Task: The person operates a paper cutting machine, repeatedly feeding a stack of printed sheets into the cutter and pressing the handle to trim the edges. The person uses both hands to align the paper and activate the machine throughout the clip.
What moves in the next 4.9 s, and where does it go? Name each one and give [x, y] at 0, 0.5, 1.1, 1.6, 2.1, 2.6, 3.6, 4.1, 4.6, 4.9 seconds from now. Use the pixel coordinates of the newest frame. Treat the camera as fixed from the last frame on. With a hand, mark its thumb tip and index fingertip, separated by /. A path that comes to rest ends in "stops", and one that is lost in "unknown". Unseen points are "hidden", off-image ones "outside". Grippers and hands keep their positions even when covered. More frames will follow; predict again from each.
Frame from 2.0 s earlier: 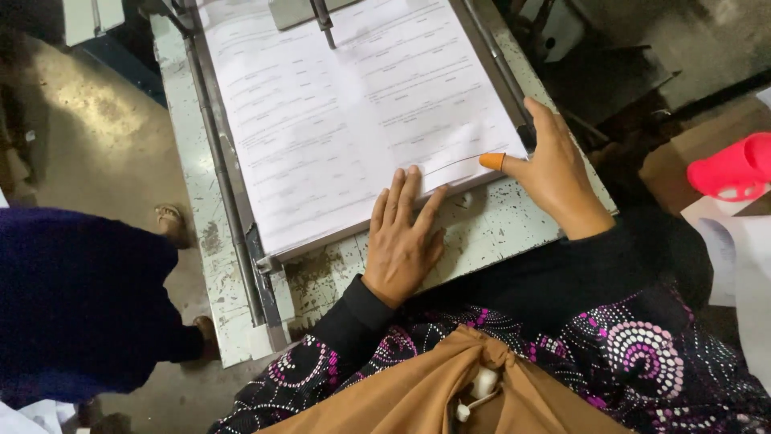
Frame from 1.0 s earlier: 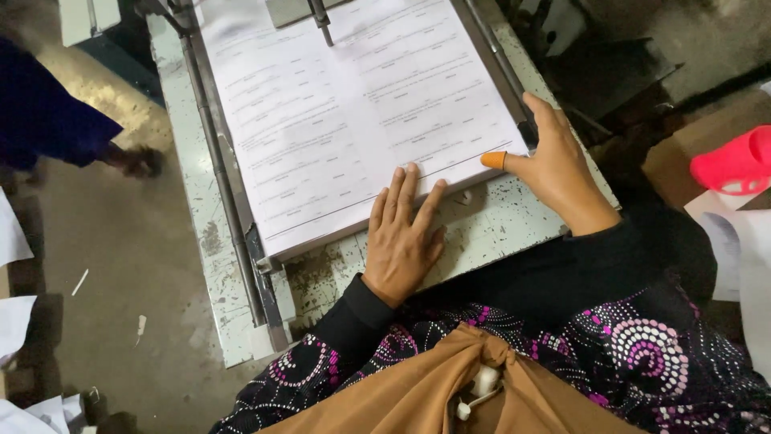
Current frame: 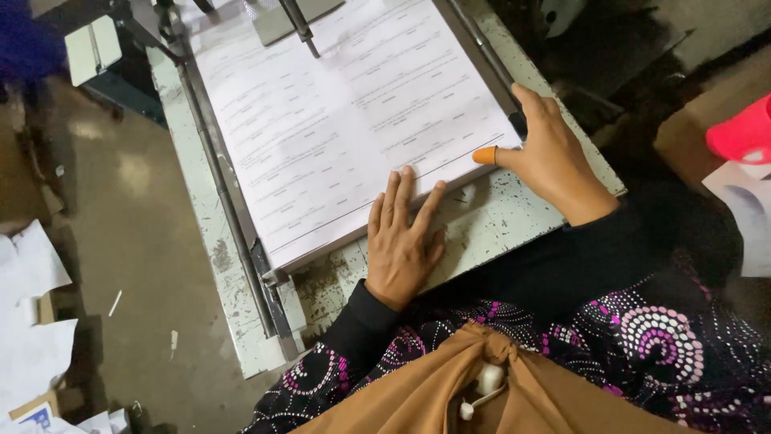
left hand: [439, 232]/[442, 183] [438, 233]/[443, 185] [436, 238]/[444, 184] [436, 236]/[445, 185] [437, 235]/[434, 182] [440, 233]/[444, 185] [439, 238]/[437, 186] [443, 232]/[433, 186] [439, 230]/[427, 196] [417, 232]/[422, 200]
right hand: [486, 156]/[518, 87] [470, 159]/[521, 89] [482, 156]/[520, 88] [473, 157]/[522, 88] [476, 154]/[520, 89] [479, 156]/[520, 86] [484, 148]/[520, 83] [454, 147]/[483, 80] [343, 164]/[340, 106] [305, 156]/[288, 81]

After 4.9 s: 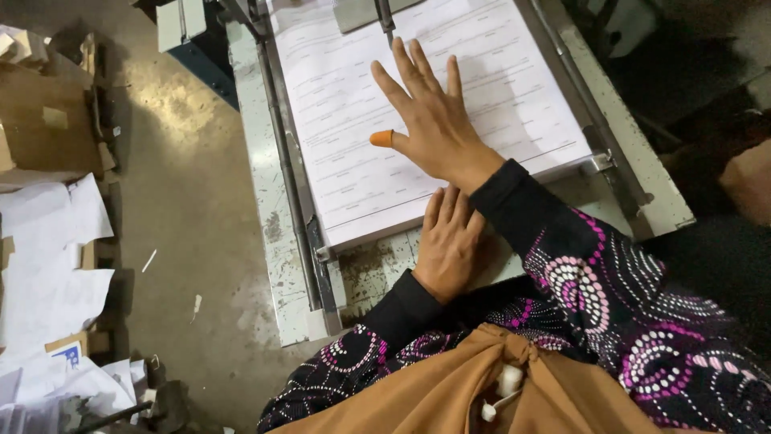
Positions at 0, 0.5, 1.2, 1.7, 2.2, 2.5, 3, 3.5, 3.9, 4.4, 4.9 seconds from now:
stack of white printed sheets: [416, 99] [413, 97] [413, 99] [424, 97] [425, 98] [426, 96] [429, 98] stops
left hand: [474, 229]/[485, 198] [475, 231]/[481, 196] [490, 240]/[495, 186] [490, 240]/[507, 187] [489, 237]/[498, 182] [490, 238]/[504, 185] [489, 238]/[499, 182] [490, 238]/[508, 187] [490, 241]/[500, 183] [489, 238]/[509, 187] [488, 245]/[501, 182]
right hand: [376, 141]/[374, 67] [350, 153]/[352, 97] [503, 141]/[527, 66] [557, 159]/[594, 85] [565, 159]/[598, 86] [565, 156]/[602, 85] [556, 155]/[600, 84] stops

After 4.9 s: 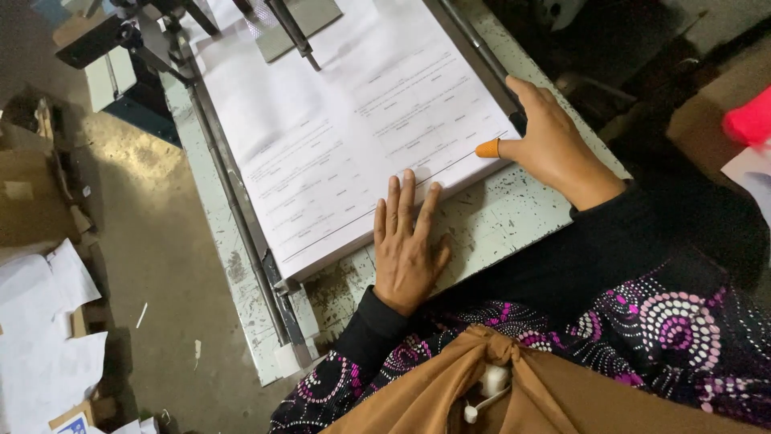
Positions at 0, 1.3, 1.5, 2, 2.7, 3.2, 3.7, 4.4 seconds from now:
stack of white printed sheets: [352, 117] [350, 117] [349, 117] [350, 117] [340, 116] [339, 114] [325, 106] [319, 104]
left hand: [441, 246]/[434, 184] [441, 244]/[444, 188] [443, 241]/[444, 188] [441, 246]/[438, 185] [445, 238]/[433, 187] [439, 237]/[434, 190] [449, 237]/[422, 188] [454, 230]/[425, 190]
right hand: [481, 150]/[511, 77] [477, 151]/[509, 80] [472, 154]/[509, 80] [481, 152]/[509, 79] [474, 156]/[505, 82] [479, 153]/[503, 82] [472, 153]/[498, 82] [460, 158]/[479, 90]

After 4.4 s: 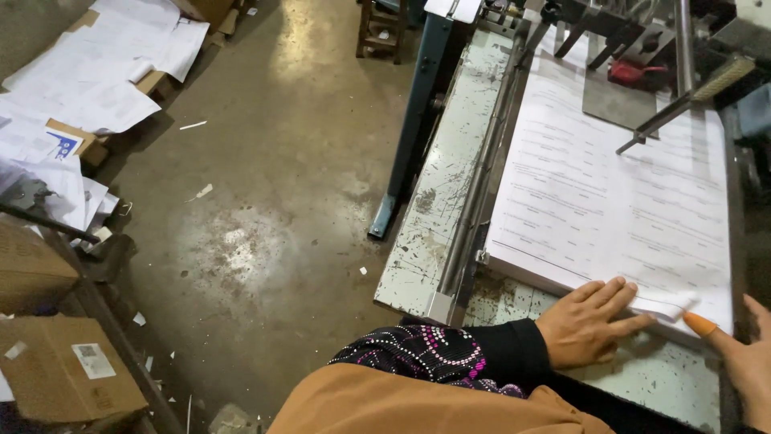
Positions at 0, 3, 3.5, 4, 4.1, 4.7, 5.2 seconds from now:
stack of white printed sheets: [620, 183] [630, 204] [662, 219] stops
left hand: [622, 354]/[654, 314] [619, 349]/[649, 311] [619, 346]/[668, 323] [617, 348]/[673, 321] [618, 349]/[675, 325] [622, 349]/[667, 320] [621, 347]/[676, 322]
right hand: [688, 318]/[751, 294] [703, 327]/[750, 302] [729, 326]/outside [737, 339]/outside [735, 337]/outside [743, 338]/outside [743, 341]/outside

